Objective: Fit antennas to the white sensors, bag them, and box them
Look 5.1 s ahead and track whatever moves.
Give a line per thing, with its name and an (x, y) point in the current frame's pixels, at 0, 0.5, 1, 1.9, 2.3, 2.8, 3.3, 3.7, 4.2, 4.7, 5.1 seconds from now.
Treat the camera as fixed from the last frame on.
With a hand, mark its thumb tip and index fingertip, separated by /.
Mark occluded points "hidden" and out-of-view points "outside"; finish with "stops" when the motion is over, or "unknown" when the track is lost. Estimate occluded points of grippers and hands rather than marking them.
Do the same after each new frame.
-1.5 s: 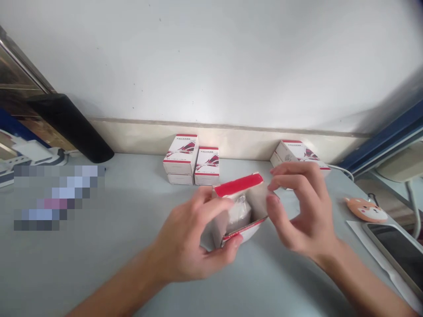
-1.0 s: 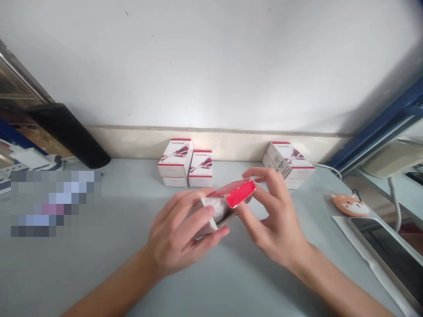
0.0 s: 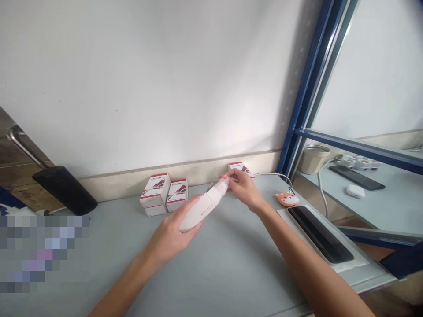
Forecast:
red and white sensor box: (200, 210) (218, 197) (206, 201) stops
white motion sensor with antenna: (221, 187) (240, 170) (208, 212) (196, 221) (193, 227) (198, 228) (195, 226) (199, 230) (198, 226) (206, 233) (206, 237)
clear plastic bag: (223, 183) (244, 169) (216, 215) (225, 167) (217, 178) (211, 188) stops
left hand: (198, 221)/(198, 199) (217, 212)/(221, 199) (197, 220)/(207, 218) (186, 215)/(197, 213) (185, 220)/(201, 213) (188, 219)/(200, 207) (186, 218)/(202, 209) (189, 222)/(206, 212) (188, 214)/(207, 210) (197, 221)/(211, 215) (198, 222)/(214, 220)
right hand: (223, 176)/(225, 179) (263, 159)/(262, 163) (217, 186)/(219, 195) (218, 147)/(224, 149) (211, 173)/(210, 172) (207, 187)/(206, 190) (206, 191)/(209, 203) (208, 197)/(209, 206) (212, 191)/(222, 199) (249, 162)/(256, 170) (262, 156)/(268, 161)

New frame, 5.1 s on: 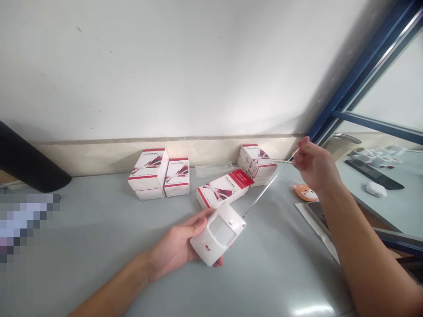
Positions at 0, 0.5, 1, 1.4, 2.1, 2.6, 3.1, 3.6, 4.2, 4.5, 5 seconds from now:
white motion sensor with antenna: (218, 234) (212, 229) (195, 208) (199, 212) (214, 232) (213, 233) (202, 220) (182, 200) (173, 195) (194, 209) (194, 209)
clear plastic bag: (213, 170) (213, 170) (213, 170) (213, 170) (213, 170) (213, 170) (213, 170) (213, 170) (215, 170) (227, 171) (226, 172)
left hand: (210, 216)/(227, 213) (204, 211)/(215, 198) (188, 196)/(206, 196) (190, 202)/(210, 198) (202, 220)/(222, 217) (202, 218)/(220, 213) (193, 210)/(212, 208) (172, 197)/(188, 187) (164, 195)/(179, 180) (182, 201)/(197, 192) (182, 204)/(193, 191)
right hand: (300, 138)/(302, 145) (289, 142)/(292, 137) (274, 146)/(280, 135) (232, 201)/(215, 206) (274, 150)/(288, 130) (269, 158)/(284, 136) (234, 187)/(226, 177) (234, 187)/(223, 180) (215, 164)/(215, 169) (241, 173)/(234, 175) (253, 180)/(235, 179)

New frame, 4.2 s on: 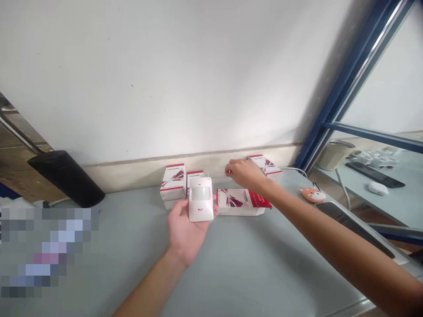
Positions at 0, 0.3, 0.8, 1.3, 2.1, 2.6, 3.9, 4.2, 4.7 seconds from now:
white motion sensor with antenna: (201, 199) (219, 210) (217, 211) (221, 210) (221, 206) (220, 206) (231, 215) (230, 218) (205, 195)
clear plastic bag: (228, 179) (240, 178) (240, 177) (242, 177) (235, 181) (238, 186) (234, 209) (231, 213) (207, 195)
left hand: (195, 199)/(203, 187) (210, 203)/(219, 196) (208, 207)/(214, 196) (211, 206)/(218, 191) (216, 218)/(219, 190) (215, 206)/(218, 196) (236, 235)/(229, 204) (239, 232)/(234, 208) (201, 192)/(208, 187)
right hand: (230, 172)/(229, 177) (254, 178)/(248, 180) (265, 184)/(249, 184) (252, 190)/(242, 189) (237, 200)/(236, 194) (239, 218)/(228, 218) (239, 232)/(246, 229) (234, 232)/(240, 231) (240, 211)/(247, 221)

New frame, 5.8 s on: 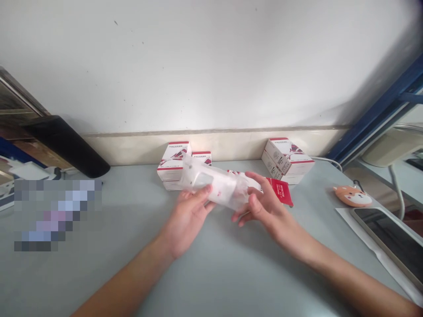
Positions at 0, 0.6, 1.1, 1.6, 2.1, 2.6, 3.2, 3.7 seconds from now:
red and white sensor box: (264, 189) (264, 189) (264, 189) (264, 189) (264, 189) (264, 189) (264, 189) (226, 203)
white motion sensor with antenna: (212, 184) (231, 187) (238, 198) (229, 188) (225, 186) (215, 210) (314, 142) (347, 143)
clear plastic bag: (217, 185) (229, 186) (238, 197) (226, 190) (223, 185) (215, 207) (326, 137) (363, 136)
left hand: (211, 184)/(217, 174) (215, 198)/(220, 179) (228, 207)/(228, 189) (202, 184)/(223, 202) (194, 172)/(216, 191) (208, 175)/(217, 181) (232, 214)/(241, 188) (217, 189)/(221, 175)
right hand: (246, 195)/(243, 177) (254, 184)/(259, 193) (264, 183)/(262, 188) (255, 186)/(254, 191) (259, 189)/(255, 195) (229, 248)/(213, 213) (294, 167)/(319, 133) (298, 173)/(372, 138)

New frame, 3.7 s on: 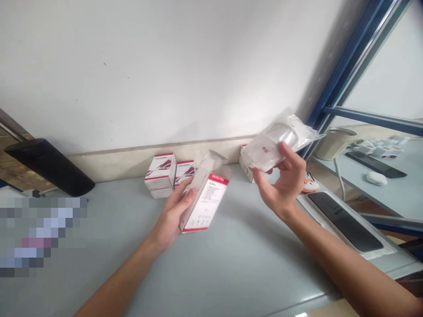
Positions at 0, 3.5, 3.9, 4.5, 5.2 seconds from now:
red and white sensor box: (204, 199) (204, 207) (202, 207) (207, 212) (212, 218)
white motion sensor with antenna: (272, 147) (208, 203) (203, 203) hidden hidden
clear plastic bag: (279, 142) (209, 200) (204, 201) hidden hidden
left hand: (196, 189)/(201, 179) (213, 213)/(211, 207) (212, 213)/(195, 181) (219, 222)/(192, 191) (209, 219)/(206, 198)

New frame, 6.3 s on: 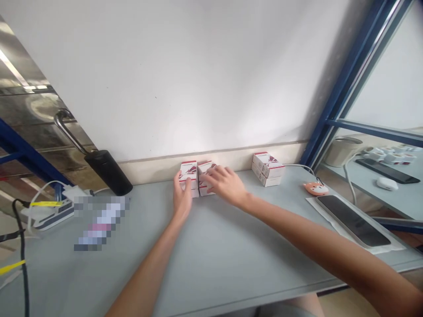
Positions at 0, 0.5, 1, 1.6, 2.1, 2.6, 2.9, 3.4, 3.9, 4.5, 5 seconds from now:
red and white product box: (268, 164) (268, 164) (262, 161) (232, 194) (237, 193) (238, 191) (237, 194) (235, 194) (229, 190) (235, 188) (236, 188)
small white mounting bracket: hidden hidden hidden hidden hidden hidden (239, 187) (238, 191) (267, 157) (273, 169) (276, 170)
left hand: (187, 178)/(181, 171) (187, 178)/(181, 170) (225, 194)/(226, 191) (235, 207)/(230, 189) (234, 204)/(238, 190) (233, 205)/(238, 195) (236, 204)/(235, 181) (233, 202)/(231, 179) (228, 197)/(223, 175) (229, 198)/(231, 178) (231, 199)/(232, 179)
right hand: (208, 188)/(202, 177) (239, 170)/(236, 162) (261, 166)/(264, 156) (239, 205)/(234, 180) (241, 203)/(239, 184) (254, 177)/(247, 173) (255, 185)/(245, 184) (242, 195)/(239, 187) (266, 163)/(266, 167) (269, 167)/(267, 169) (273, 166)/(270, 164)

